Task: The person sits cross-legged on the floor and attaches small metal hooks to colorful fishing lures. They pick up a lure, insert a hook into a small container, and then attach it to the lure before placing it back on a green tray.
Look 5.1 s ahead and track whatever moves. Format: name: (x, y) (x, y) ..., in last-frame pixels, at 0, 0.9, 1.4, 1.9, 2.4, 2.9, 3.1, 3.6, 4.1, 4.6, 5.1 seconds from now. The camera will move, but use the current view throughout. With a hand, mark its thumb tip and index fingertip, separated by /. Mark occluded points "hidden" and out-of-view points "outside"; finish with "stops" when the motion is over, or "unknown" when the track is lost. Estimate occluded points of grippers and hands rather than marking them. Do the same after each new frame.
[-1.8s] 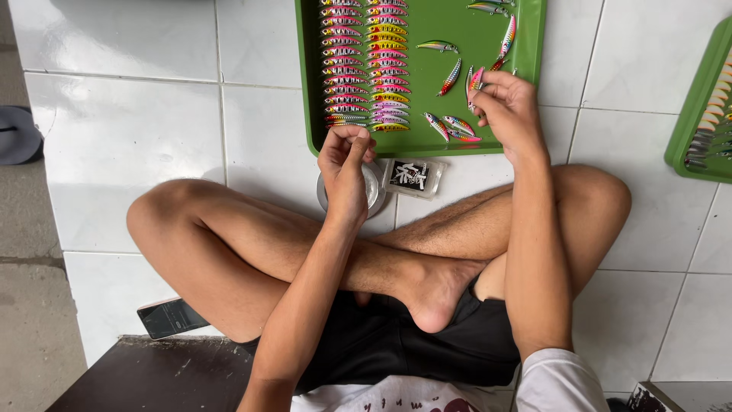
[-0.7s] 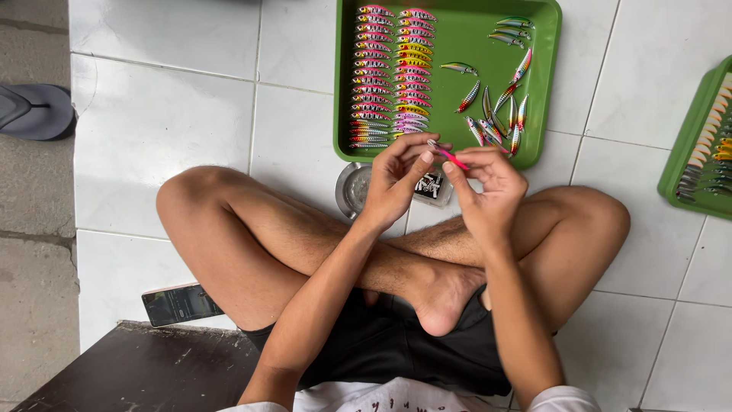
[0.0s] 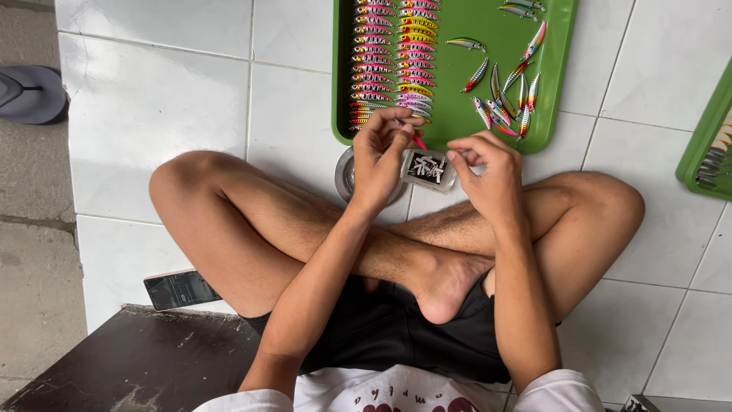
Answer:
pink fishing lure: (413, 135) (410, 145) (406, 136) (408, 148) (407, 150) (412, 157) (413, 160) (409, 161) (405, 162) (402, 162) hidden
small white lure part: hidden hidden hidden (438, 156) (436, 146) (437, 143) (440, 143) (435, 139) hidden hidden hidden
left hand: (410, 126)/(414, 111) (406, 131)/(414, 116) (406, 139)/(421, 122) (431, 153)/(431, 136) (426, 144)/(424, 119) (434, 149)/(438, 146) (431, 148)/(435, 144) (434, 151)/(434, 149) (424, 153)/(428, 149) (421, 156)/(424, 153) (424, 163)/(427, 161)
right hand: (452, 149)/(449, 142) (422, 176)/(422, 165) (430, 175)/(426, 169) (439, 163)/(443, 157) (439, 147)/(447, 141) (439, 143)/(447, 137) (449, 137)/(448, 131) (440, 138)/(431, 138) (428, 142)/(422, 140) (422, 144)/(417, 143) (424, 148)/(420, 146)

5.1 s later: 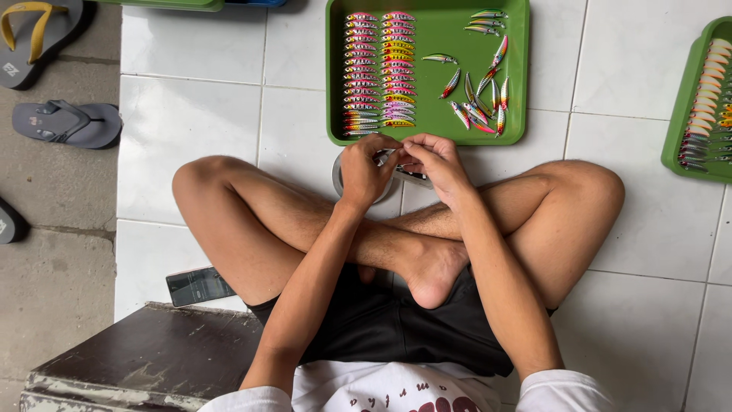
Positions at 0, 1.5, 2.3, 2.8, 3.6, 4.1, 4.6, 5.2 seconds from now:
pink fishing lure: hidden hidden (401, 145) (397, 128) hidden hidden hidden hidden
small white lure part: hidden (416, 134) (428, 132) (399, 126) (412, 132) (407, 134) (409, 137) (412, 146)
left hand: (401, 151)/(403, 148) (364, 178)/(366, 176) (399, 133)/(408, 119) (393, 124)/(397, 113) (389, 131)/(402, 128) (399, 122)/(403, 126) (402, 124)/(405, 131) (377, 118)/(384, 125)
right hand: (403, 143)/(401, 143) (417, 137)/(417, 133) (428, 135)/(429, 130) (405, 127)/(399, 124) (413, 136)/(421, 122) (408, 143)/(414, 131) (409, 145)/(413, 136) (414, 148)/(416, 140)

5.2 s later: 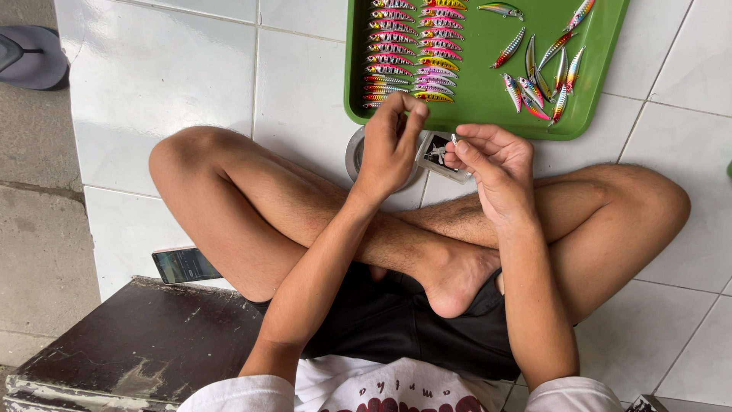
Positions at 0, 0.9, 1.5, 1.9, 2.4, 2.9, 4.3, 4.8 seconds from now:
pink fishing lure: hidden (427, 145) (427, 139) (425, 128) (424, 122) (445, 123) stops
small white lure part: (454, 138) (437, 155) (439, 145) (437, 143) (434, 145) (458, 128) stops
left hand: (419, 106)/(426, 114) (422, 117)/(438, 105) (421, 116)/(436, 105) (425, 117)/(440, 107) (428, 117)/(432, 101) (431, 116)/(448, 102) stops
right hand: (457, 143)/(459, 129) (443, 160)/(444, 149) (442, 150)/(444, 141) (442, 150)/(443, 142) (437, 151)/(439, 140) (456, 130)/(461, 126) (459, 126)/(469, 107) (461, 127)/(469, 111)

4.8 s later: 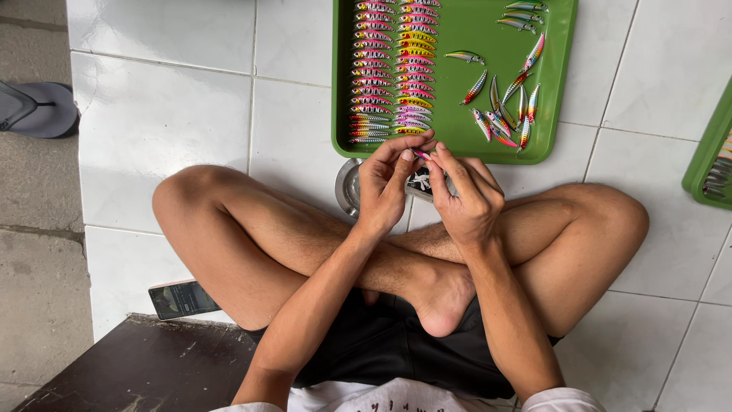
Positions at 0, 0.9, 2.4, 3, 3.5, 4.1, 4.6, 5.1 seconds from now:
pink fishing lure: (422, 154) (420, 155) (430, 164) (419, 159) (427, 161) (425, 158) (420, 130) (417, 134)
left hand: (410, 149)/(424, 136) (410, 149)/(424, 136) (419, 151)/(421, 134) (414, 150)/(419, 136) (427, 153)/(425, 142) (421, 143)/(423, 134) (376, 121)/(374, 112) (399, 127)/(399, 120)
right hand: (434, 156)/(438, 143) (431, 158)/(430, 147) (418, 162)/(425, 153) (420, 163)/(422, 159) (425, 164)/(427, 160) (425, 163)/(426, 155) (431, 137)/(430, 128) (428, 136)/(426, 130)

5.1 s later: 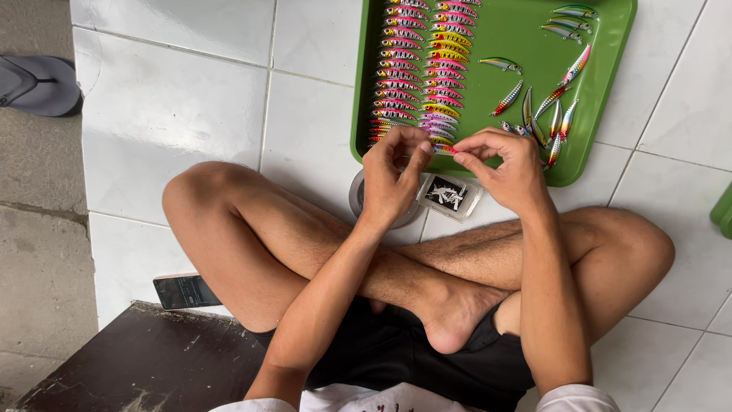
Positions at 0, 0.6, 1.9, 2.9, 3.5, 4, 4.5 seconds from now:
pink fishing lure: (509, 127) hidden hidden (430, 150) (428, 156) (428, 158) (425, 174)
left hand: (427, 144)/(428, 136) (419, 130)/(416, 133) (401, 127)/(407, 146) (429, 171)/(452, 161) (438, 177)/(445, 145) (439, 178)/(445, 156) (457, 198)/(460, 190)
right hand: (456, 154)/(455, 147) (451, 153)/(450, 147) (497, 134)/(500, 127) (458, 200)/(453, 192) (443, 207)/(440, 198) (444, 211)/(443, 206) (457, 206)/(462, 206)

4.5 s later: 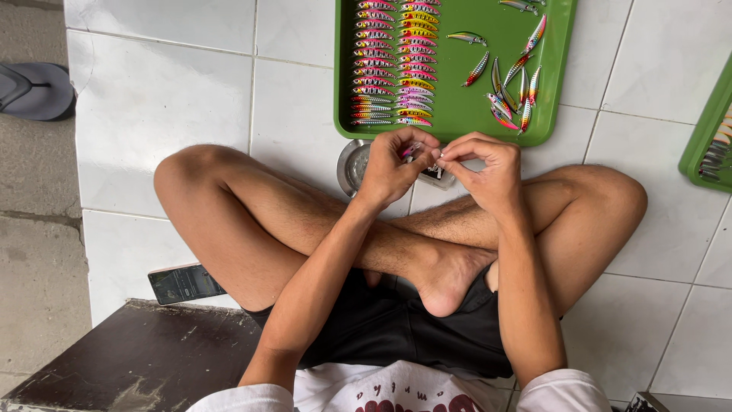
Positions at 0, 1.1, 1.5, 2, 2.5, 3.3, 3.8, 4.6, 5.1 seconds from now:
pink fishing lure: (408, 151) (418, 150) hidden hidden hidden hidden hidden (419, 147) (431, 138)
small white lure part: (439, 154) (442, 137) (437, 131) hidden hidden (463, 128) (456, 131) (467, 123) (439, 137)
left hand: (437, 153)/(438, 145) (438, 140)/(439, 138) (439, 138)/(439, 136) (438, 141)/(436, 142) (443, 145)/(443, 145) (370, 158)/(372, 164) (363, 169)/(369, 175) (437, 147)/(440, 132) (422, 130)/(425, 112)
right hand: (437, 160)/(441, 158) (446, 135)/(450, 123) (444, 133)/(436, 131) (440, 134)/(431, 136) (438, 138)/(431, 139) (467, 135)/(465, 127) (459, 137)/(457, 130) (472, 129)/(471, 123) (442, 135)/(440, 131)

